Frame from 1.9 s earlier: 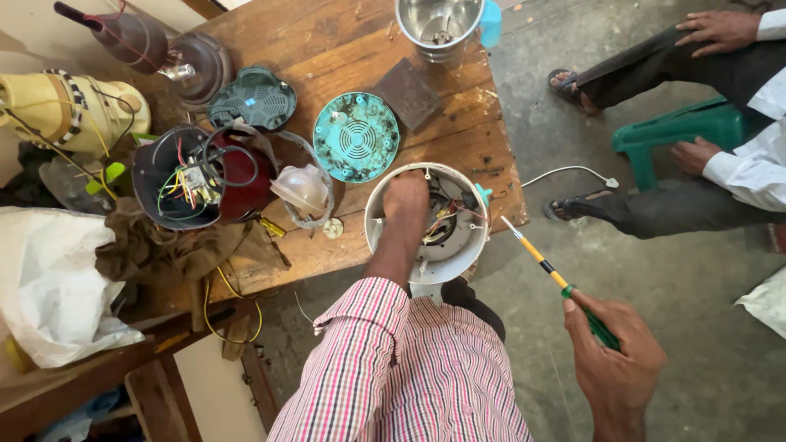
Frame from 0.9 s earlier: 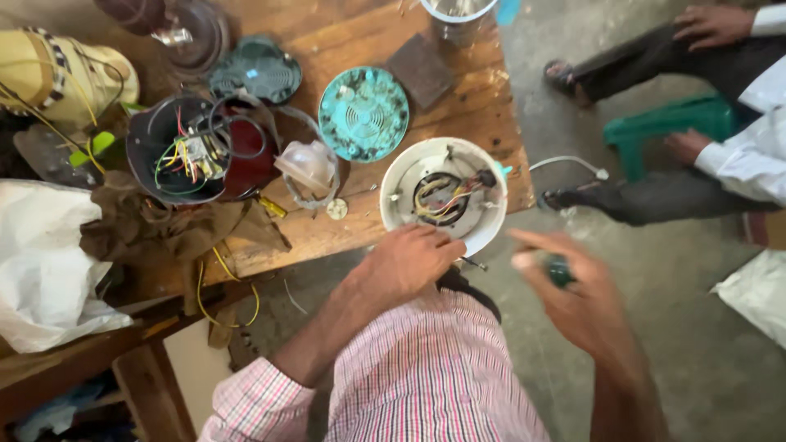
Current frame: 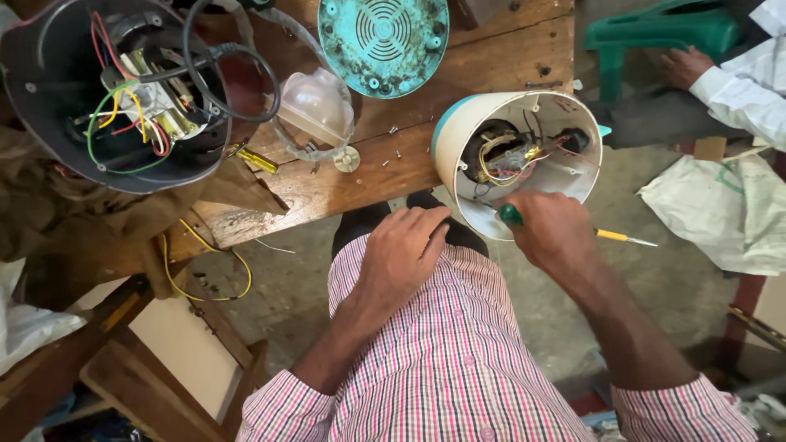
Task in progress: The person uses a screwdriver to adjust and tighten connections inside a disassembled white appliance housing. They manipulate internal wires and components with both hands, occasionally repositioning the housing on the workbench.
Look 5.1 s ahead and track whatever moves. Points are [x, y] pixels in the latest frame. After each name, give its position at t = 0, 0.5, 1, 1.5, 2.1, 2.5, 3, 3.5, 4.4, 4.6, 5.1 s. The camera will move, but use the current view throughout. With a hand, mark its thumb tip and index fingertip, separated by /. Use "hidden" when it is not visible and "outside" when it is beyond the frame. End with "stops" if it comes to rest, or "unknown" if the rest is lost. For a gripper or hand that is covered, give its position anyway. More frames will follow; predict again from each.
green and yellow screwdriver: [577, 230] [566, 226] [564, 217] [563, 220] [577, 288] [537, 264] [526, 249] [525, 249] [520, 240] [528, 242] [521, 238]
left hand: [443, 232]/[445, 214] [428, 238]/[429, 222] [416, 243]/[415, 226] [416, 245]/[415, 226] [504, 259]/[479, 176] [501, 242]/[473, 166] [507, 240]/[474, 164] stops
right hand: [511, 217]/[503, 213] [502, 201]/[509, 203] [500, 206]/[500, 203] [486, 211]/[492, 207] [585, 302]/[599, 284] [537, 282]/[549, 261] [525, 260]/[538, 244] [526, 259]/[539, 247] [522, 259]/[527, 245] [531, 260]/[536, 248] [518, 250]/[528, 241]

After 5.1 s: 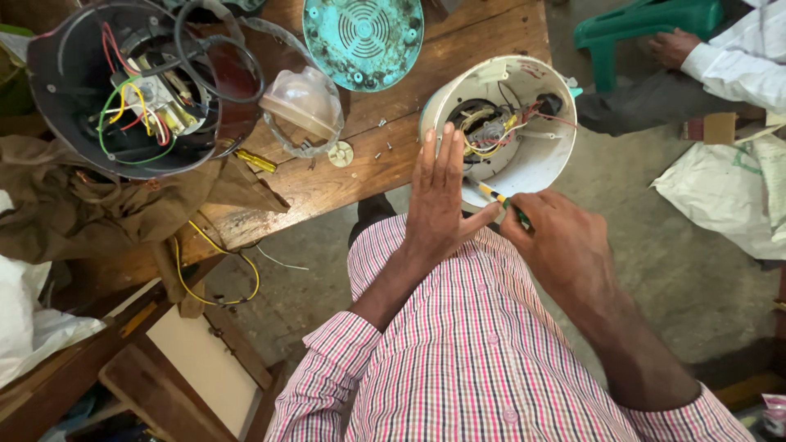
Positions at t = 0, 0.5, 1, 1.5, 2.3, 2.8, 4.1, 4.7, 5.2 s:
green and yellow screwdriver: [507, 204] [503, 203] [501, 200] [501, 201] [499, 200] [505, 196] [493, 191] [488, 188] [489, 185]
left hand: [498, 207]/[456, 135] [498, 208]/[458, 135] [499, 205]/[458, 136] [497, 205]/[459, 135] [497, 205]/[457, 138] [499, 205]/[457, 136] [479, 210]/[455, 135] stops
right hand: [505, 216]/[515, 207] [501, 222]/[511, 214] [499, 221]/[503, 210] [502, 220]/[500, 205] [497, 217]/[502, 205] [503, 201]/[508, 171] [496, 201]/[501, 183] [493, 196]/[507, 189] [490, 206]/[493, 183]

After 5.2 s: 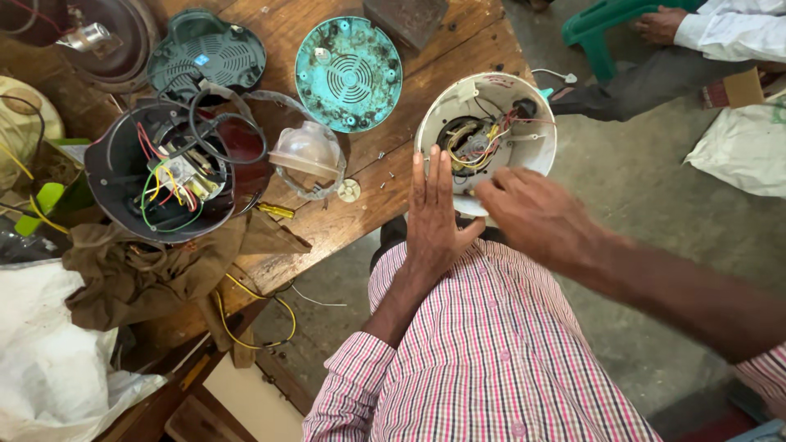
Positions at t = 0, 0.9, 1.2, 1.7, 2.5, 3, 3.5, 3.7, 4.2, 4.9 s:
green and yellow screwdriver: [481, 193] [486, 194] [495, 196] [497, 205] [493, 204] [494, 203] [483, 199] [487, 199] [481, 196] [476, 191]
left hand: [483, 219]/[442, 155] [471, 218]/[449, 160] [471, 219]/[448, 159] [465, 211]/[446, 158] stops
right hand: [487, 213]/[485, 191] [493, 211]/[490, 187] [501, 208]/[504, 191] [522, 224]/[527, 217] [510, 223]/[514, 218] [511, 216]/[524, 201] [500, 211]/[504, 203] [503, 212]/[509, 195] [498, 212]/[499, 203] [494, 202]/[496, 199]

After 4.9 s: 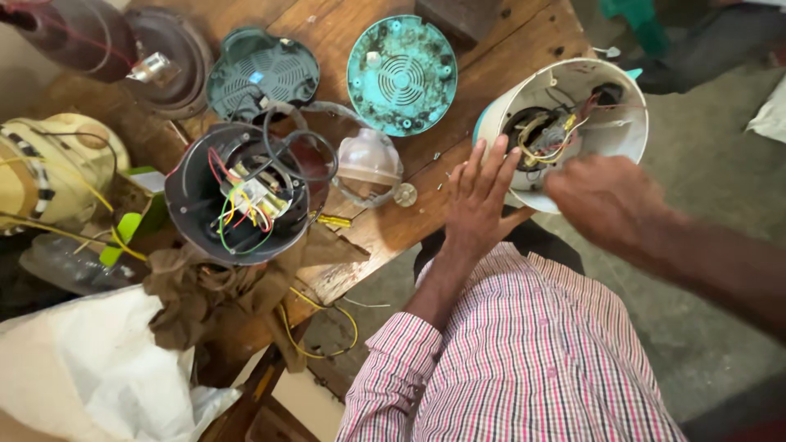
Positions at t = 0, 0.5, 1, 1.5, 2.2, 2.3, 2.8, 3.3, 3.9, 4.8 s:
white appliance housing with motor and wires: [565, 133] [567, 138] [525, 165] [525, 161] [525, 161] [525, 161] [525, 161] [526, 164] [508, 169] [497, 177]
green and yellow screwdriver: [549, 187] [636, 174] [640, 105] [558, 53] [680, 90] [676, 89] [615, 150] [593, 123] [627, 101] [633, 102]
left hand: [534, 206]/[515, 150] [521, 202]/[502, 182] [471, 235]/[449, 205] [505, 283]/[467, 273] [636, 121]/[640, 132] [616, 134]/[624, 129] [561, 160]/[566, 148] [517, 143]/[510, 136] [497, 137]/[490, 127] [480, 139]/[470, 135]
right hand: [570, 197]/[572, 194] [650, 194]/[662, 180] [646, 123]/[639, 117] [563, 63]/[567, 51] [651, 135]/[635, 131] [652, 137]/[636, 126] [615, 160]/[601, 138] [582, 138]/[584, 107] [626, 121]/[631, 100] [632, 122]/[637, 104]

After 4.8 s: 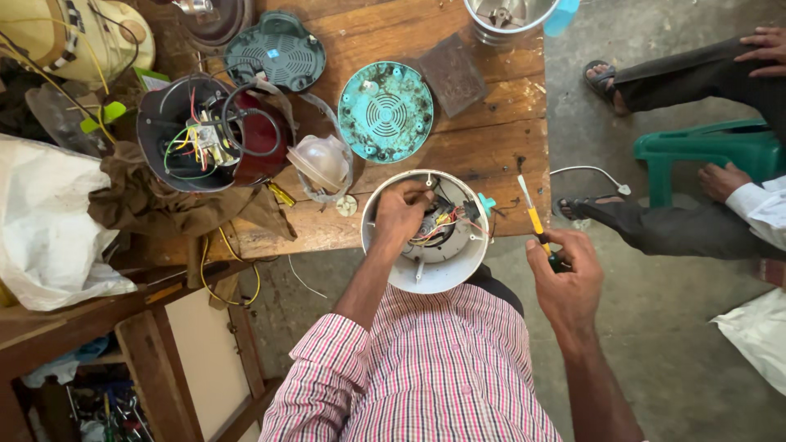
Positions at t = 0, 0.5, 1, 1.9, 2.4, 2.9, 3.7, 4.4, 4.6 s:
green and yellow screwdriver: [540, 230] [537, 230] [536, 231] [532, 223] [542, 211] [511, 225] [476, 210] [477, 201] [479, 201]
left hand: [430, 195]/[427, 188] [432, 194]/[429, 189] [438, 185]/[428, 187] [442, 183]/[432, 186] [447, 177]/[432, 182] [458, 208]/[469, 196] [482, 227]/[471, 196] stops
right hand: [531, 245]/[543, 233] [530, 246]/[542, 234] [529, 244]/[539, 231] [526, 244]/[537, 230] [544, 239]/[569, 223] [526, 240]/[553, 226] [492, 232]/[494, 222] [491, 218]/[497, 200] [491, 216]/[498, 199]

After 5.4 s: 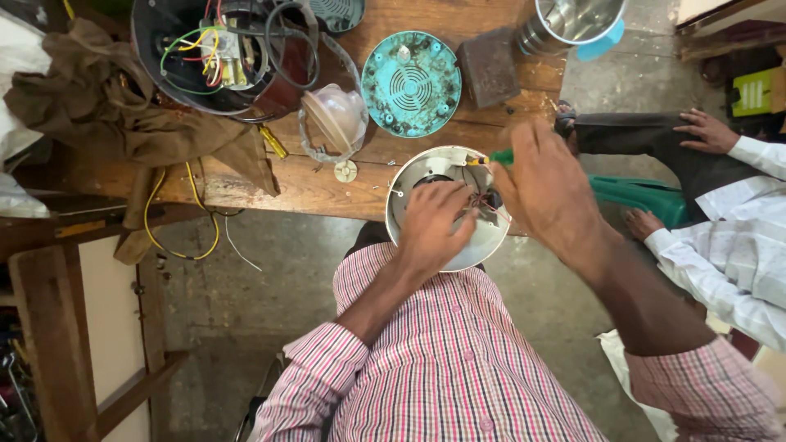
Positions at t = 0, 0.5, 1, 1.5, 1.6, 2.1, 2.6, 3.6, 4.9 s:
green and yellow screwdriver: [497, 158] [487, 160] [487, 158] [478, 160] [472, 160] stops
left hand: [473, 217]/[470, 190] [416, 193]/[405, 165] stops
right hand: [494, 166]/[512, 140] [483, 170]/[490, 144] [483, 166]/[493, 145] [472, 167]/[490, 154] [479, 160]/[504, 156] [473, 156]/[492, 141] [478, 167]/[496, 159] [471, 166]/[479, 156] [465, 164]/[478, 148]

